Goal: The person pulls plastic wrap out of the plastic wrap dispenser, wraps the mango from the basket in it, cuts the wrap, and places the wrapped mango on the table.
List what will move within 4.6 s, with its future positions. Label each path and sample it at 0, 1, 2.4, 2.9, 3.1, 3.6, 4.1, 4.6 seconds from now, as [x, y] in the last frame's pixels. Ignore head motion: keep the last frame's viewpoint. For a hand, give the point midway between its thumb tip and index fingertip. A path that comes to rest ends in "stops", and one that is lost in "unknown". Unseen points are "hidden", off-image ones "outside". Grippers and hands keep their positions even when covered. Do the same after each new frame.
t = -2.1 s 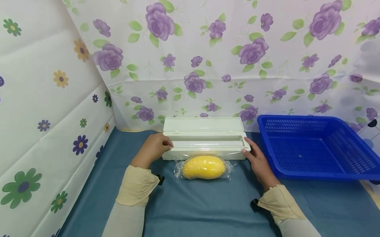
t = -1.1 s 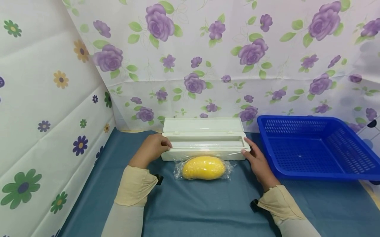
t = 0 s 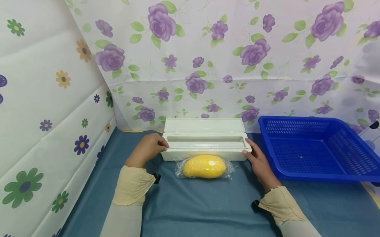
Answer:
left hand: [165, 147] [172, 144] [196, 164] [198, 166] stops
right hand: [241, 143] [241, 142] [225, 150] [208, 170] [209, 170] [211, 166] [212, 163] [214, 162]

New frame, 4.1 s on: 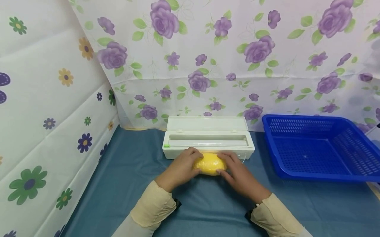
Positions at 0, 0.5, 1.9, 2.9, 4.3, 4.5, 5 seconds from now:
yellow mango in plastic wrap: [210, 164] [211, 165] [214, 187] [213, 178] [216, 176] [216, 175] [219, 174]
left hand: [200, 163] [202, 164] [209, 177] [216, 170] [210, 174] stops
right hand: [214, 162] [216, 161] [218, 170] [209, 170] [218, 172] [218, 173] [219, 177]

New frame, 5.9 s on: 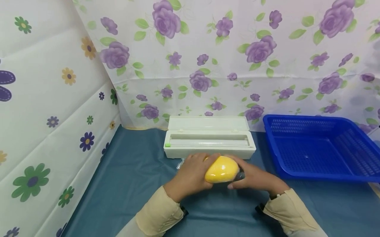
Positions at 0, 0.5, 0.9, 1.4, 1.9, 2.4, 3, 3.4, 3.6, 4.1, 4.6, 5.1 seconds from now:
yellow mango in plastic wrap: [220, 169] [221, 167] [224, 170] [226, 171] [219, 169] [218, 163] [217, 162] [215, 163] [215, 164] [217, 169] [215, 169] [213, 171]
left hand: [213, 168] [214, 165] [218, 168] [219, 169] [216, 166] [214, 152] [205, 148] [203, 147] [202, 146] [203, 150] [202, 150] [199, 152]
right hand: [222, 167] [224, 151] [226, 152] [225, 152] [220, 153] [223, 150] [225, 150] [224, 151] [224, 152] [227, 153] [226, 155] [224, 156]

